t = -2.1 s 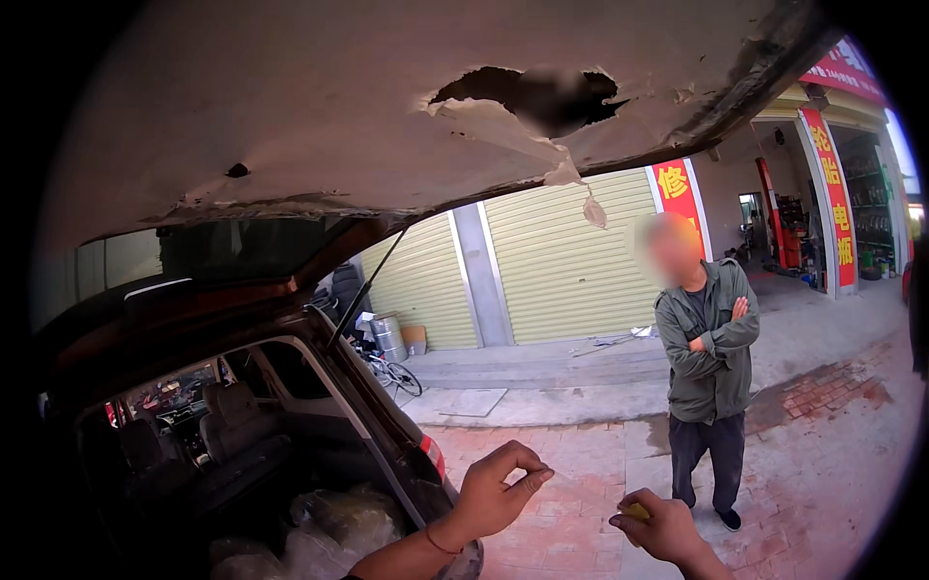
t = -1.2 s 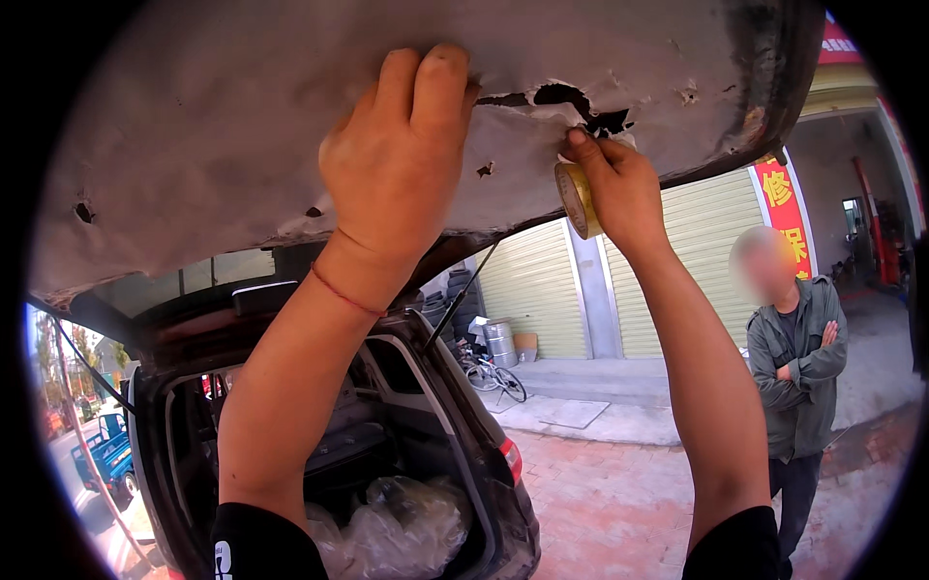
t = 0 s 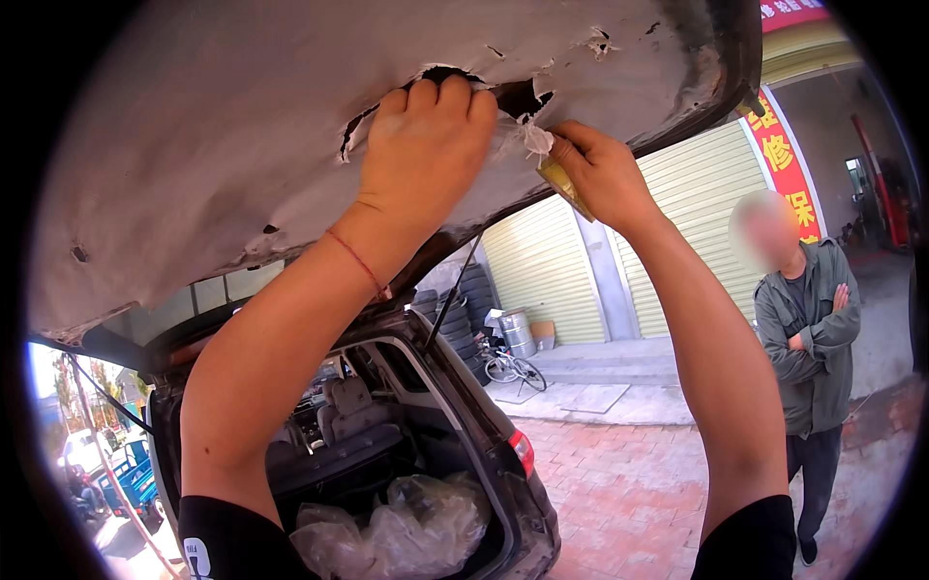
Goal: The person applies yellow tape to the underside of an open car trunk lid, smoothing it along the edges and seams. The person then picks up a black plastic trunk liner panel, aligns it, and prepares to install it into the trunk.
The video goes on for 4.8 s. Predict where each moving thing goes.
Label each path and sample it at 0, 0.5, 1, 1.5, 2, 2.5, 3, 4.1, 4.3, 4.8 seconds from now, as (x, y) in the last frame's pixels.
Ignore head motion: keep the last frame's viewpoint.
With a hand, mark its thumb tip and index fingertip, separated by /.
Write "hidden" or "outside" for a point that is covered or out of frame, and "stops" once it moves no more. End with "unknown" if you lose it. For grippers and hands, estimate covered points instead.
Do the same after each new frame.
roll of yellow tape: (565, 187) (554, 166) (552, 190) (549, 212) (563, 242) (648, 280) (619, 363) (707, 415) (698, 420) (668, 444)
torn flap of grey plastic sheeting: (496, 152) (453, 141) (422, 134) (415, 138) (418, 164) (431, 213) (397, 307) (423, 239) (424, 196) (432, 191)
left hand: (470, 124)/(464, 115) (481, 158)/(505, 129) (538, 143)/(539, 128) (508, 169)/(520, 159) (502, 181)/(512, 169) (468, 261)/(479, 250) (446, 332)/(450, 339) (470, 279)/(494, 251) (512, 198)/(540, 160) (643, 151)/(654, 124)
right hand: (545, 139)/(549, 137) (550, 137)/(558, 136) (561, 158)/(571, 155) (549, 161)/(536, 168) (543, 219)/(556, 203) (610, 309)/(610, 290) (573, 402)/(567, 401) (697, 432)/(700, 421) (687, 438)/(689, 430) (654, 458)/(657, 451)

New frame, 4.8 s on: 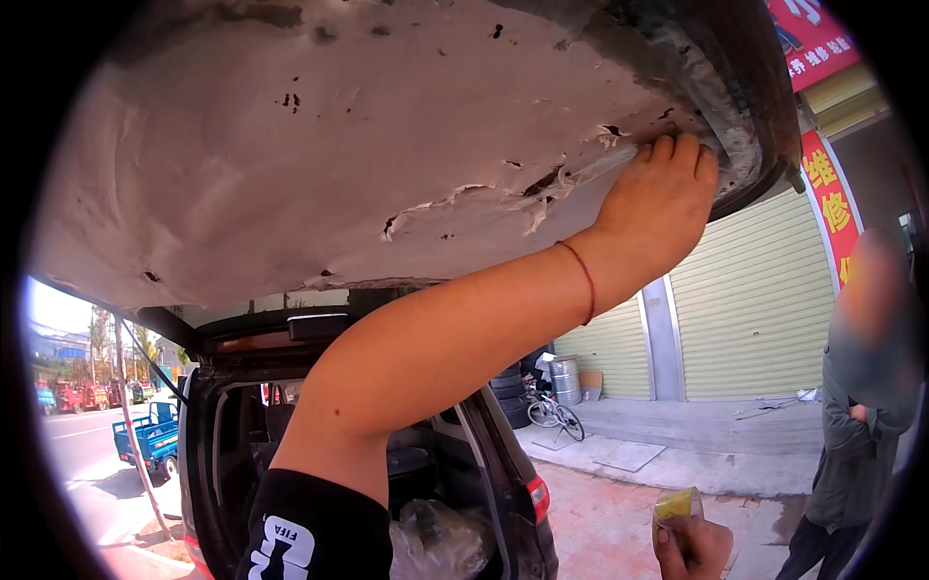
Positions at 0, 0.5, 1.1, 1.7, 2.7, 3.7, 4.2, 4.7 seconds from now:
roll of yellow tape: (676, 513) (579, 559) (489, 232) (446, 276) outside outside outside outside
left hand: (687, 193)/(699, 165) (490, 508)/(501, 487) outside outside outside outside outside outside
right hand: (658, 526)/(663, 520) (600, 570)/(600, 562) (359, 226)/(394, 220) (384, 290)/(408, 285) outside outside unknown

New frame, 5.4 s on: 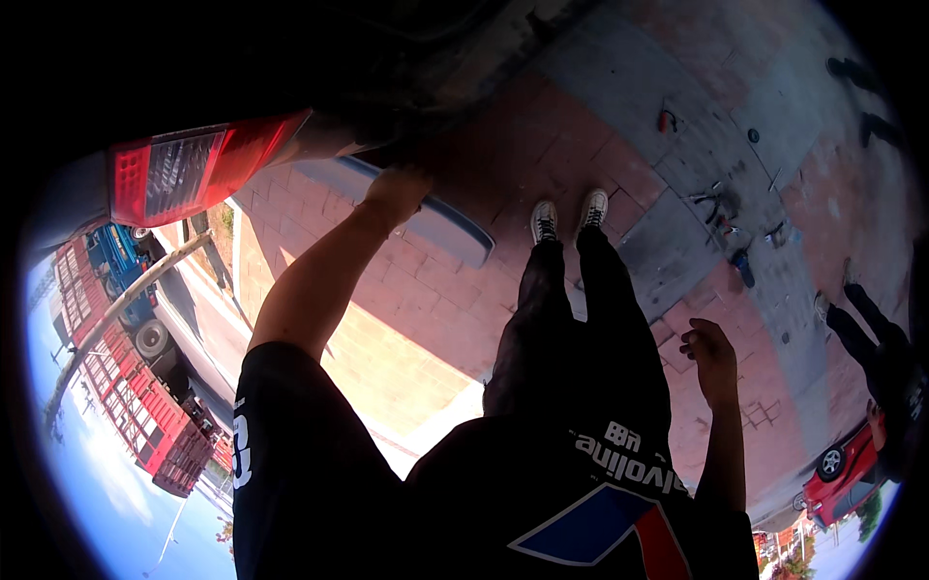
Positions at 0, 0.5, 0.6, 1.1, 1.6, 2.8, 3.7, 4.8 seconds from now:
black plastic trunk liner panel: (406, 212) (351, 254) (347, 265) (321, 313) (298, 365) (279, 380) (281, 378) (315, 367)
left hand: (415, 199)/(421, 190) (369, 316)/(369, 311) (371, 332)/(371, 329) (375, 367)/(376, 363) (220, 445)/(217, 442) (189, 388)/(179, 372) (197, 370)/(196, 358) (215, 321)/(215, 310)
right hand: (697, 337)/(693, 323) (677, 331)/(673, 322) (661, 327)/(658, 318) (475, 338)/(484, 310) (506, 309)/(542, 307) (468, 427)/(487, 431) (442, 424)/(461, 422) (463, 448)/(483, 452)

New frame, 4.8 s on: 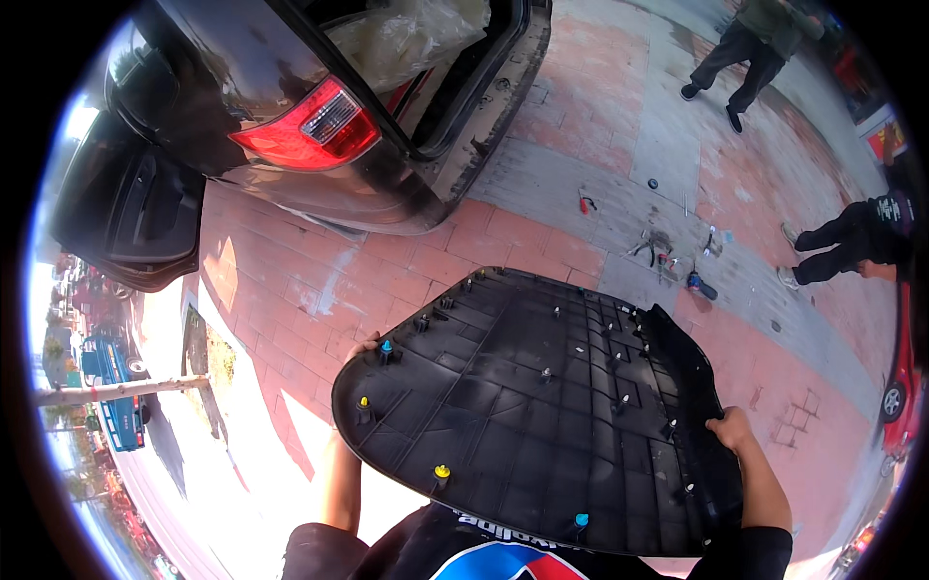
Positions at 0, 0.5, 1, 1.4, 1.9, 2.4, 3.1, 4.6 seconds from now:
black plastic trunk liner panel: (544, 406) (588, 389) (601, 381) (646, 301) (658, 235) (671, 202) (630, 194) (598, 210)
left hand: (375, 358)/(377, 343) (481, 259)/(494, 252) (526, 272)/(519, 256) (655, 252)/(649, 260) (592, 106)/(588, 127) (626, 132)/(619, 133) (647, 197)/(638, 185) (612, 149)/(609, 144)
right hand: (709, 424)/(719, 425) (723, 496)/(726, 502) (687, 519)/(685, 523) (712, 416)/(701, 428) (671, 367)/(667, 379) (674, 256)/(685, 271) (651, 223)/(649, 227) (604, 285)/(601, 292)

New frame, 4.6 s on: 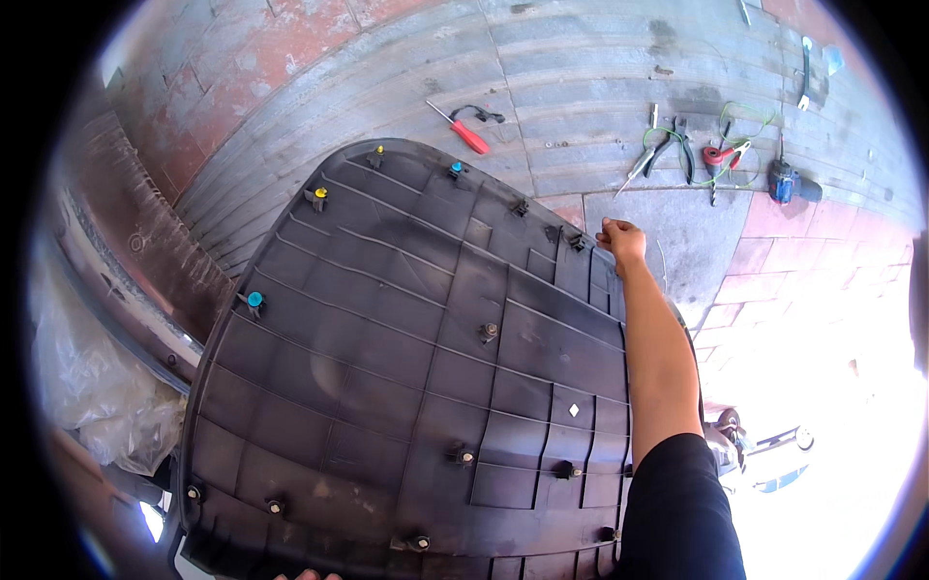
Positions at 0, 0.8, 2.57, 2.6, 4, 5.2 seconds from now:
black plastic trunk liner panel: (472, 384) (500, 372) (436, 386) (434, 387) (436, 377) (427, 379)
right hand: (603, 216)/(604, 222) (577, 238)/(580, 235) (536, 201)/(541, 202) (534, 201)/(540, 202) (530, 196)/(538, 199) (539, 197)/(551, 207)

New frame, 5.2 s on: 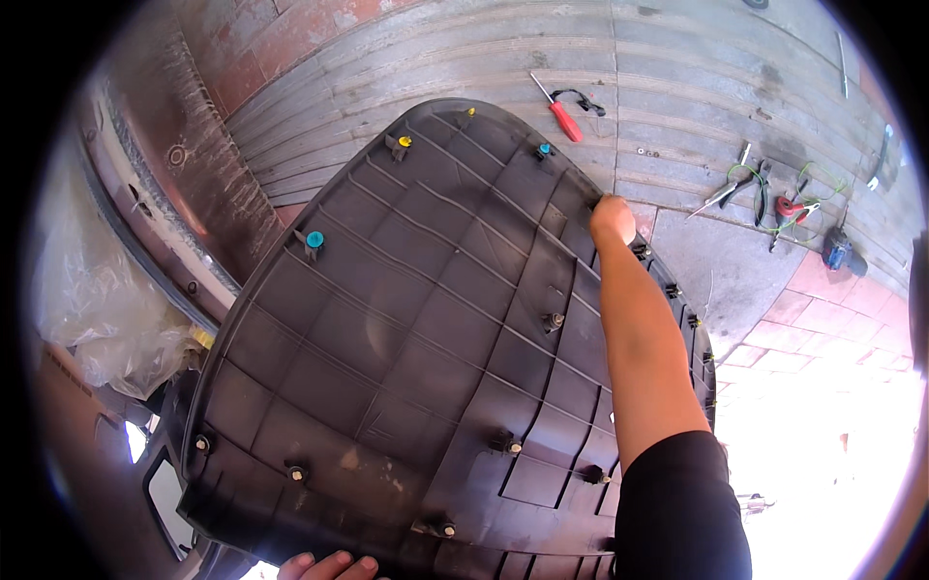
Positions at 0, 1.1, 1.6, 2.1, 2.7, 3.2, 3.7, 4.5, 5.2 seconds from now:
right hand: (607, 196)/(615, 209) (615, 200)/(611, 219) (606, 195)/(608, 209) (602, 191)/(611, 199) (614, 199)/(603, 223) (602, 197)/(608, 206) (619, 200)/(615, 207) (607, 205)/(605, 201) (602, 208)/(608, 198)

